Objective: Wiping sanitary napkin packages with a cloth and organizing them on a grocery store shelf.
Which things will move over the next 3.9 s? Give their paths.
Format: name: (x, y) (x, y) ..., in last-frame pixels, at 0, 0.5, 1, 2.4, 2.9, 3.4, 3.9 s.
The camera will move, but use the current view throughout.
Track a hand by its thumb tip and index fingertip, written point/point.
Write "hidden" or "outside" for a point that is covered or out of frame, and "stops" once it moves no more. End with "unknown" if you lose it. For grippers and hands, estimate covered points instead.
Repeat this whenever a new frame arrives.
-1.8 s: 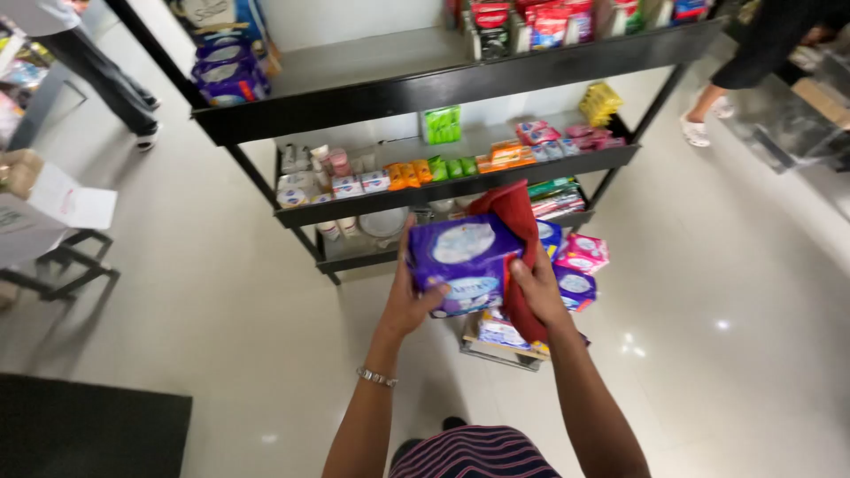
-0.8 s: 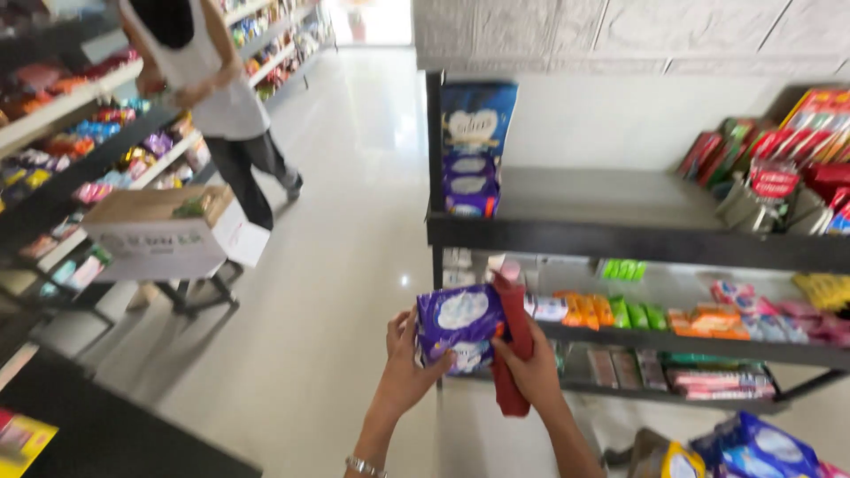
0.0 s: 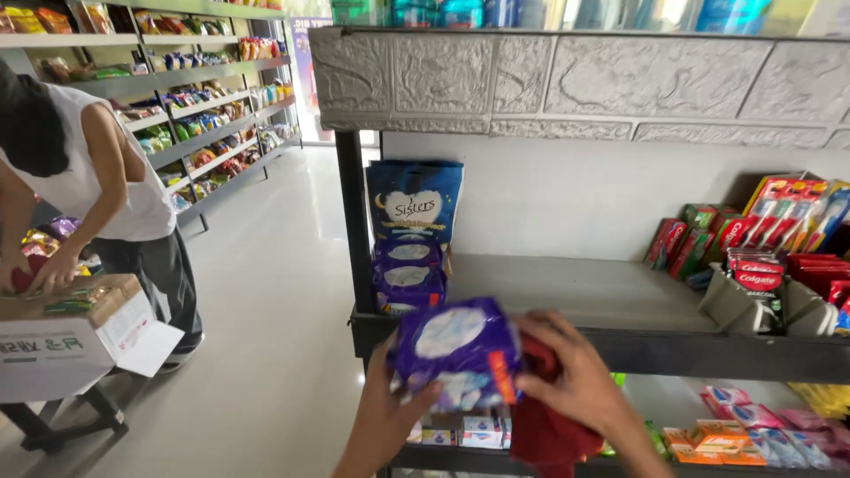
red cloth: (547, 418) (486, 284) (472, 295) outside outside outside outside
purple Charmee napkin pack: (456, 353) (430, 216) (416, 231) hidden hidden hidden hidden
left hand: (434, 382)/(401, 329) (409, 234)/(394, 189) (407, 266)/(384, 213) outside outside outside outside
right hand: (514, 370)/(512, 321) (457, 231)/(472, 208) (438, 251)/(450, 226) outside outside outside outside

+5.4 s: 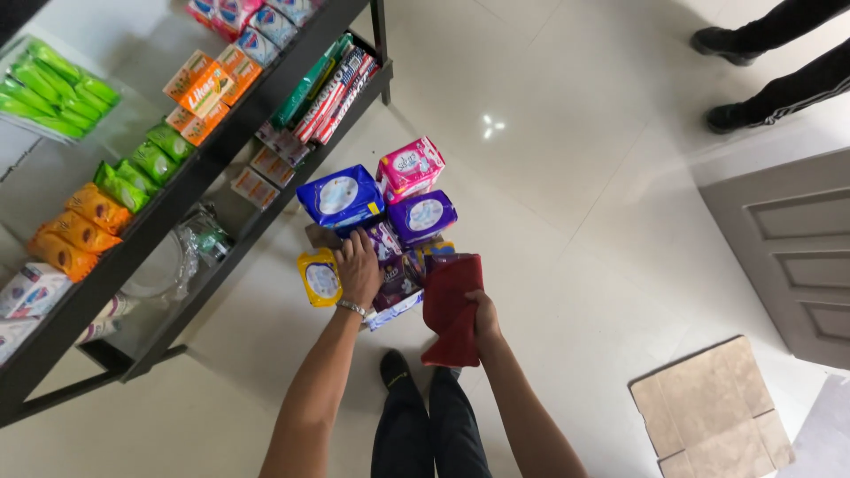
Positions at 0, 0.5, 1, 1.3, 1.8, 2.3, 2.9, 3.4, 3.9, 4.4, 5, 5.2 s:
red cloth: (452, 305) (458, 316) (621, 311) (794, 237) (818, 171) outside outside outside outside outside (780, 211) (664, 193)
purple Sisters napkin pack: (380, 243) (416, 286) (597, 223) (720, 228) (772, 260) (786, 274) (839, 236) (757, 210) (684, 284) (797, 223) (674, 230) (578, 298)
left hand: (379, 268)/(360, 228) (432, 319)/(385, 272) (571, 231)/(550, 195) outside/(796, 191) outside/(777, 259) outside/(821, 213) outside/(841, 178) (837, 247)/(746, 172) (721, 308)/(687, 234) outside/(755, 188) (812, 330)/(608, 347) (708, 439)/outside
right hand: (468, 294)/(459, 295) (464, 309)/(454, 299) (698, 248)/(648, 222) (767, 274)/(745, 226) outside/(837, 212) outside/(824, 235) outside outside outside outside (774, 271)/(690, 213) (724, 254)/(616, 192)

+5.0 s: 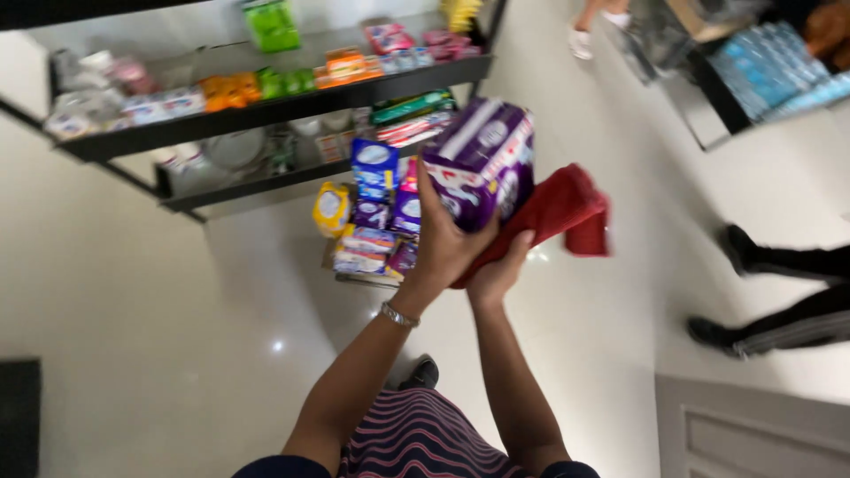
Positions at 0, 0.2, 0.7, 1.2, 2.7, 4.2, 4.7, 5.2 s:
red cloth: (551, 215) (490, 157) (252, 197) (86, 215) (72, 175) outside outside outside
purple Sisters napkin pack: (478, 162) (419, 192) (126, 244) outside outside outside outside outside
left hand: (496, 208)/(411, 149) (432, 226)/(353, 153) (157, 270)/(105, 231) outside outside/(11, 86) outside outside outside
right hand: (531, 236)/(519, 206) (495, 187)/(481, 161) (229, 227)/(223, 210) (85, 175)/(85, 154) (56, 62)/(68, 66) outside outside outside

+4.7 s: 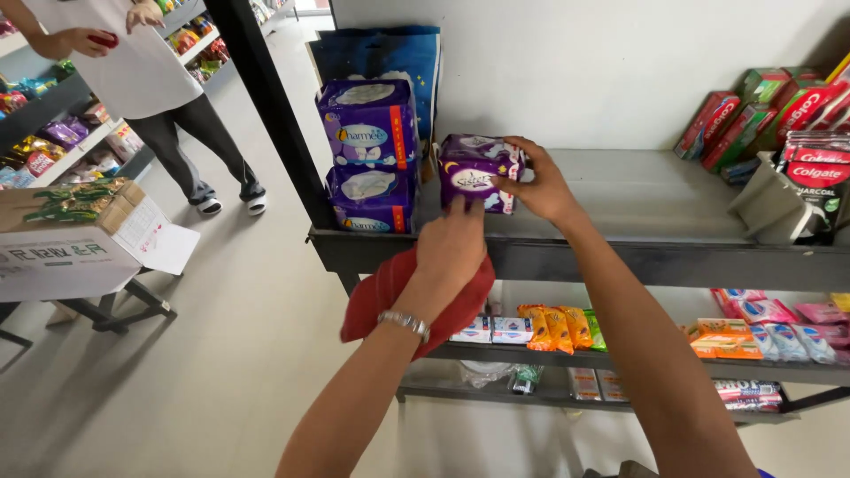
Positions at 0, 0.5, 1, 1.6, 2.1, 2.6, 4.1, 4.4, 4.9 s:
red cloth: (405, 299) (406, 276) (517, 359) outside outside outside outside outside outside
purple Sisters napkin pack: (478, 174) (453, 166) (461, 176) hidden hidden hidden hidden hidden hidden
left hand: (475, 236)/(476, 203) (479, 216)/(470, 182) (555, 346)/(581, 294) outside outside outside outside outside outside
right hand: (494, 182)/(507, 139) (470, 176)/(489, 137) (547, 356)/(569, 287) outside outside outside outside outside outside

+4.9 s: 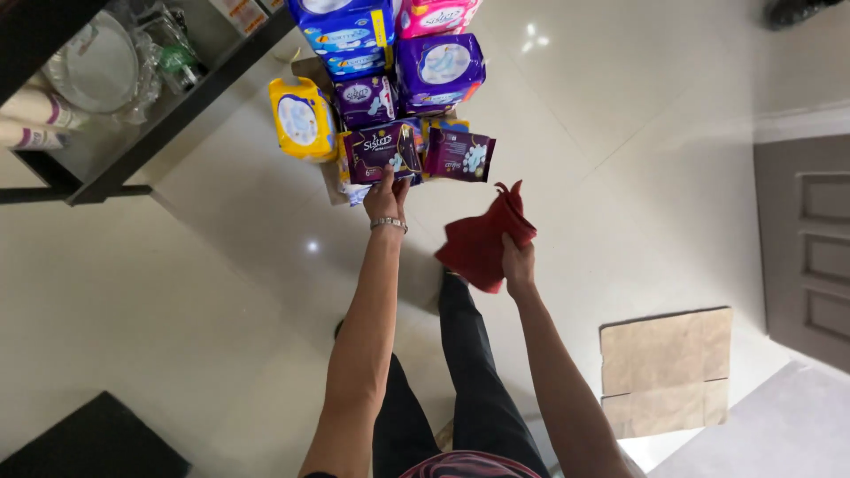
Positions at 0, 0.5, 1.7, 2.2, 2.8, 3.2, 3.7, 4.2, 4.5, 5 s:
red cloth: (485, 243) (526, 179) (698, 61) outside outside outside outside outside outside outside
purple Charmee napkin pack: (440, 70) (440, 70) (517, 77) (516, 50) outside outside outside outside outside outside
left hand: (390, 163)/(393, 169) (429, 160)/(417, 150) (513, 112)/(512, 39) (585, 70)/(499, 23) outside outside outside outside outside outside
right hand: (506, 232)/(507, 224) (544, 175)/(539, 174) (772, 49)/(751, 33) (669, 170)/outside outside/(420, 426) outside outside/(218, 474) outside outside outside

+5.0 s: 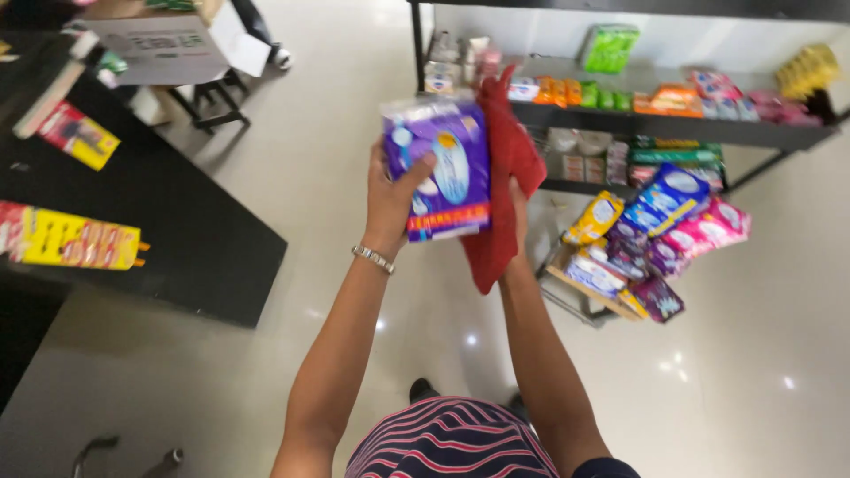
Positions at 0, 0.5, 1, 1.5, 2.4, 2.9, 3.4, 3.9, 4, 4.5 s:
red cloth: (506, 173) (598, 206) (740, 252) (725, 239) (439, 92) (439, 29) (396, 13) (419, 13) (416, 8) outside
purple Charmee napkin pack: (438, 169) (536, 165) (653, 213) (720, 163) (423, 3) outside outside outside outside outside
left hand: (429, 156)/(406, 131) (534, 194)/(510, 163) (652, 221)/(636, 131) (699, 195)/(627, 140) (384, 4)/(402, 8) outside outside outside outside outside
right hand: (516, 177)/(483, 157) (610, 241)/(586, 196) (699, 254)/(724, 232) (752, 234)/(723, 197) (453, 52)/(440, 61) (484, 28)/(479, 35) (478, 2)/outside outside outside outside

